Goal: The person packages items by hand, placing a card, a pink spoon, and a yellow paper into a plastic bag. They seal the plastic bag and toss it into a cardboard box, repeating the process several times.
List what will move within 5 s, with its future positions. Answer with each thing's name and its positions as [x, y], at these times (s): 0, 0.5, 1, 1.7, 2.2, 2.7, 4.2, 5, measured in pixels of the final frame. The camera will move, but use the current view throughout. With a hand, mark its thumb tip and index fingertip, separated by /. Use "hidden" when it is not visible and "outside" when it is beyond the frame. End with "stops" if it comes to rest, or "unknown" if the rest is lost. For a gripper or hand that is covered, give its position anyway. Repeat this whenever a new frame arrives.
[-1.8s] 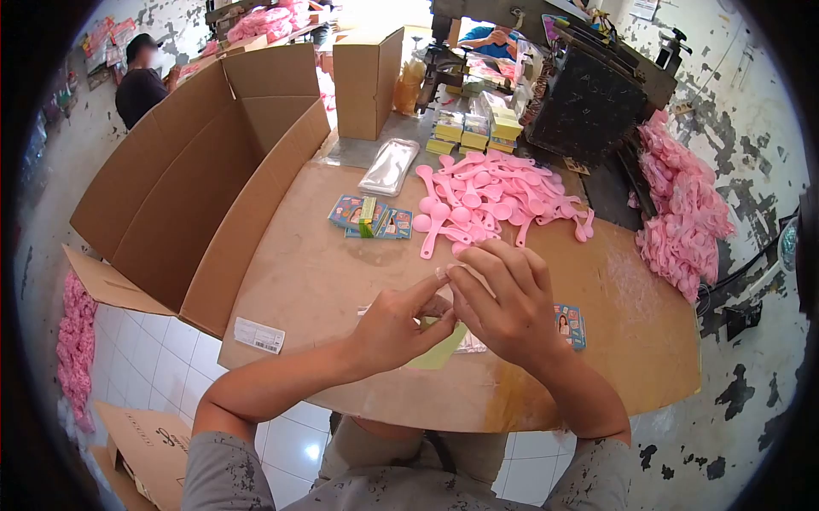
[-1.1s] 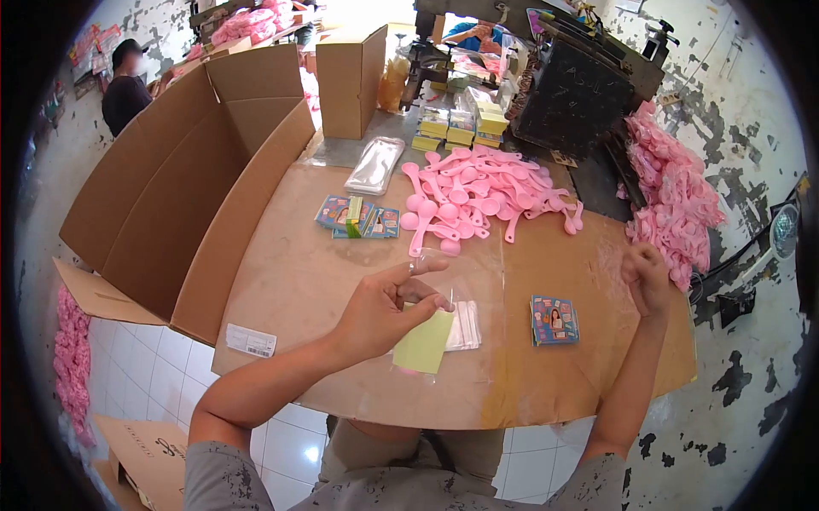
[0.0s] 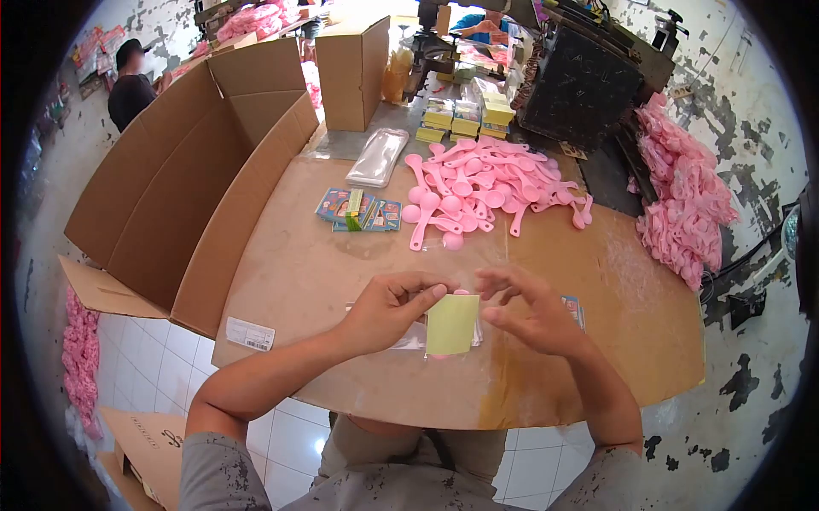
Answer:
clear packet with yellow-backed card and pink spoon: [452, 322] [453, 323] [457, 328] [453, 310] [262, 106] hidden hidden hidden
clear plastic bag: hidden hidden hidden hidden [414, 322] [424, 323] [430, 329] [426, 332]
blue printed card with yellow back: [571, 310] [571, 310] [571, 310] [571, 310] [571, 310] [560, 317] [470, 306] [425, 332]
left hand: [441, 289]/[455, 286] [433, 300]/[442, 288] [431, 308]/[446, 297] [433, 284]/[439, 264] [328, 184]/[341, 168] [432, 318]/[433, 296] [443, 309]/[447, 278] [445, 311]/[455, 295]
right hand: [494, 305]/[487, 282] [478, 301]/[472, 294] [484, 305]/[475, 299] [471, 319]/[464, 306] [541, 276]/[537, 253] [562, 305]/[564, 296] [491, 298]/[490, 276] [439, 244]/[416, 223]

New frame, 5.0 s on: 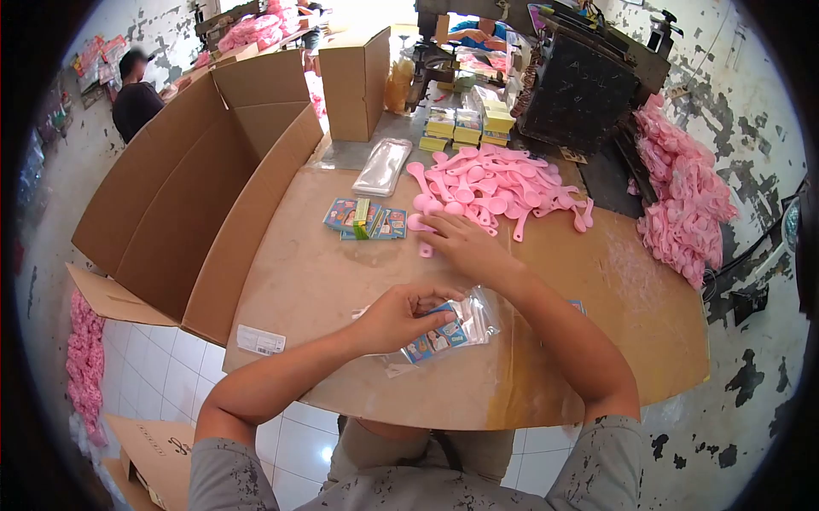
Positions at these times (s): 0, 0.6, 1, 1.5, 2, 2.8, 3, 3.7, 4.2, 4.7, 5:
clear plastic bag: [435, 335] [432, 329] [435, 341] [426, 347] [430, 328] [433, 346] [433, 354] [452, 335] [457, 336] [474, 332] [473, 335]
blue printed card with yellow back: [434, 335] [435, 325] [437, 339] [435, 348] [433, 330] [435, 348] [435, 356] [453, 339] [457, 340] [472, 336] [471, 337]
pink plastic spoon: hidden [492, 282] [487, 291] [426, 348] hidden hidden hidden hidden [444, 369] [462, 366] [461, 369]
left hand: [452, 315]/[462, 300] [448, 302]/[454, 287] [453, 310]/[461, 299] [454, 311]/[463, 302] [457, 328]/[477, 299] [448, 318]/[452, 276] [452, 322]/[463, 282] [447, 297]/[457, 272] [449, 303]/[458, 292] [451, 310]/[463, 302] [453, 309]/[464, 301]
right hand: [445, 250]/[422, 231] [516, 266]/[516, 237] [504, 279]/[510, 247] [481, 309]/[472, 290] [487, 306]/[491, 297] [463, 301]/[462, 277] [475, 285]/[475, 270] [645, 294]/[642, 270] [482, 312]/[474, 298] [500, 309]/[489, 304] [495, 316]/[486, 304]

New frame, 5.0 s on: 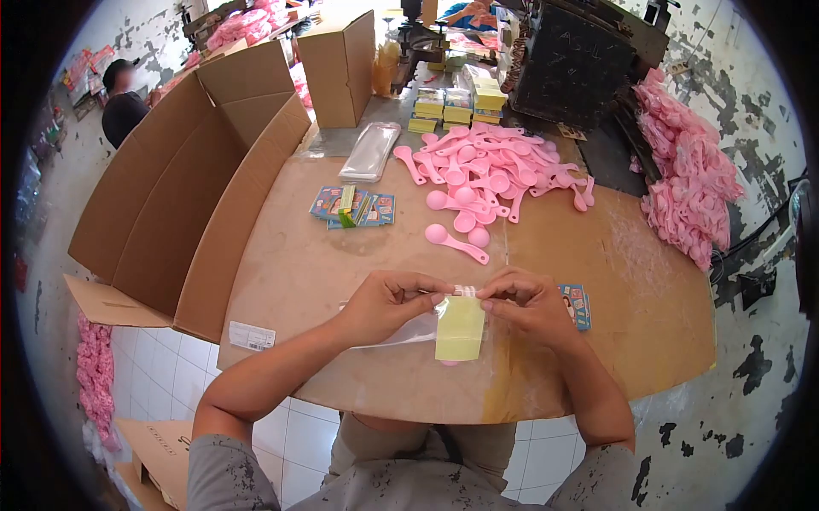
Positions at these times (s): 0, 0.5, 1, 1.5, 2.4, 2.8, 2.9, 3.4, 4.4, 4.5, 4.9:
clear plastic bag: [459, 327] [463, 301] [213, 174] hidden hidden hidden hidden hidden hidden hidden hidden
blue printed card with yellow back: [459, 328] [463, 302] [213, 174] hidden hidden hidden hidden hidden hidden hidden hidden
pink plastic spoon: [450, 362] [459, 339] [212, 176] hidden hidden hidden hidden hidden hidden hidden hidden
blue printed card with yellow back: [573, 307] [573, 307] [573, 307] [539, 292] [474, 318] [484, 290] [479, 296] [438, 294] [403, 309] [403, 312] [410, 325]
pink plastic spoon: [456, 244] [456, 244] [456, 244] [456, 244] [456, 244] [456, 244] [456, 244] [456, 244] [472, 272] [484, 264] [468, 288]
left hand: [440, 298]/[452, 289] [440, 306]/[451, 290] [419, 283]/[420, 255] [427, 297]/[427, 285] [427, 284]/[426, 278] [436, 299]/[441, 274] [438, 300]/[443, 271] [435, 297]/[443, 265] [430, 290]/[438, 257] [430, 293]/[437, 260] [434, 298]/[447, 278]
right hand: [487, 305]/[477, 292] [486, 311]/[478, 287] [565, 288]/[563, 268] [555, 287]/[559, 278] [492, 316]/[473, 306] [503, 286]/[496, 263] [500, 291]/[489, 274] [477, 301]/[481, 273] [497, 259]/[486, 255] [510, 257]/[497, 253] [494, 269]/[477, 255]

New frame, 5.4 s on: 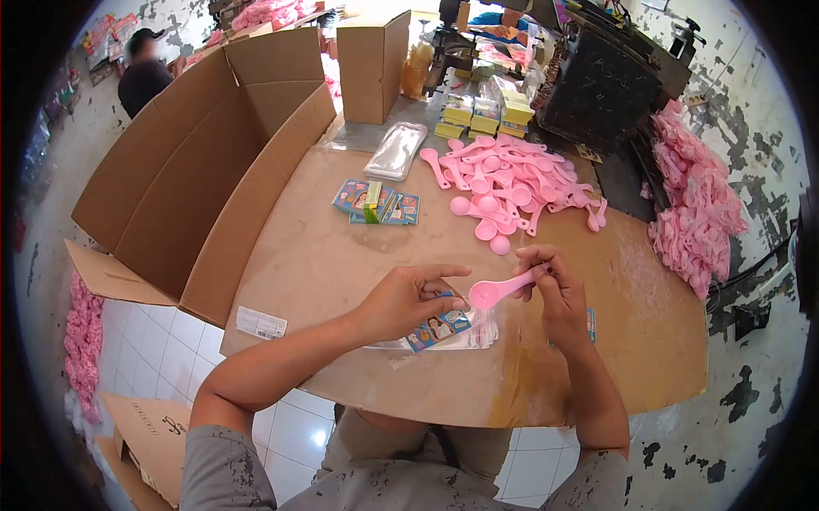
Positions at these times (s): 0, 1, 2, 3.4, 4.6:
clear plastic bag: [433, 330] [435, 334] [463, 324] [462, 327] [475, 313]
blue printed card with yellow back: [438, 327] [439, 337] [470, 328] [462, 328] [475, 313]
pink plastic spoon: [505, 286] [435, 334] [448, 340] [451, 359] [462, 345]
left hand: [459, 303]/[469, 275] [461, 303]/[463, 295] [467, 308]/[482, 269] [463, 289]/[471, 266] [455, 290]/[465, 279]
right hand: [538, 268]/[517, 255] [498, 315]/[476, 252] [504, 286]/[502, 272] [608, 285]/[604, 265] [500, 289]/[493, 277]

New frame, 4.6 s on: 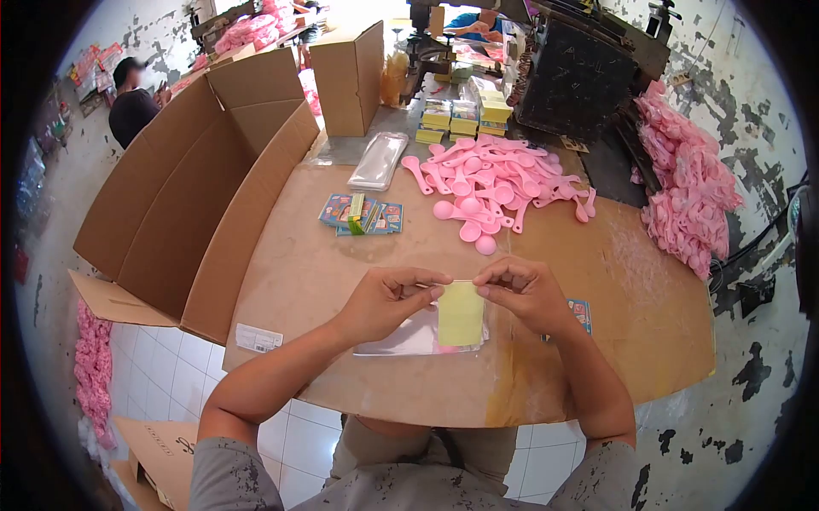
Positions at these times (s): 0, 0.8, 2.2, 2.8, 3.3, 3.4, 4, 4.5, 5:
clear plastic bag: [459, 314] [208, 172] hidden hidden hidden hidden hidden hidden hidden
blue printed card with yellow back: [459, 314] [209, 174] hidden hidden hidden hidden hidden hidden hidden
pink plastic spoon: [449, 347] [201, 157] hidden hidden hidden hidden hidden hidden hidden
blue printed card with yellow back: [577, 316] [577, 316] [498, 281] [455, 314] [425, 326] stops
left hand: [437, 293]/[448, 282] [358, 218]/[363, 198] [445, 304]/[443, 262] [451, 323]/[458, 279] [443, 312]/[451, 274] [442, 311]/[450, 274] [443, 311]/[453, 279] [440, 307]/[450, 277] [441, 309]/[449, 284]
right hand: [482, 289]/[475, 278] [552, 297]/[546, 275] [511, 286]/[512, 258] [479, 305]/[477, 291] [473, 226]/[465, 211] [474, 235]/[471, 223] [493, 237]/[496, 225] [504, 224]/[504, 203] [485, 270]/[502, 219]

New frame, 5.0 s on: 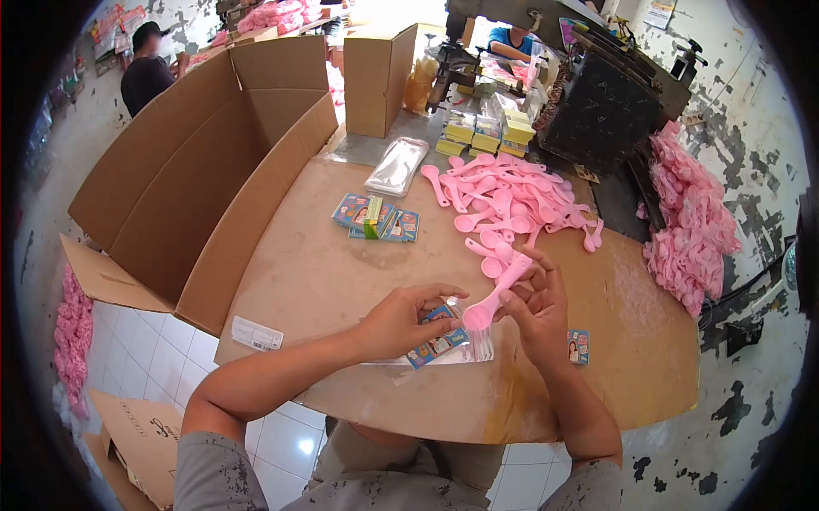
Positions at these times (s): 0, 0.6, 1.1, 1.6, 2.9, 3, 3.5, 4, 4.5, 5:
clear plastic bag: [431, 340] [428, 352] [432, 342] [430, 366] [447, 350] [445, 353] [449, 356] [449, 350] [464, 345] [465, 330]
blue printed card with yellow back: [435, 337] [434, 348] [431, 343] [432, 370] [447, 353] [445, 356] [450, 358] [451, 353] [465, 347] [465, 331]
pink plastic spoon: [496, 293] [488, 302] [436, 343] [425, 367] hidden hidden [421, 377] [431, 371] [441, 365] [449, 360]
left hand: [455, 326]/[464, 301] [458, 329]/[467, 313] [457, 316]/[464, 310] [464, 340]/[479, 325] [452, 332]/[464, 277] [452, 333]/[467, 281] [458, 334]/[475, 288] [456, 334]/[474, 288] [460, 321]/[472, 298] [455, 302]/[459, 295]
right hand: [504, 292]/[526, 244] [493, 300]/[510, 259] [494, 306]/[480, 292] [478, 343]/[477, 319] [475, 298]/[475, 280] [479, 292]/[481, 277] [514, 308]/[515, 295] [524, 288]/[530, 281] [659, 296]/[663, 279] [485, 314]/[479, 300]

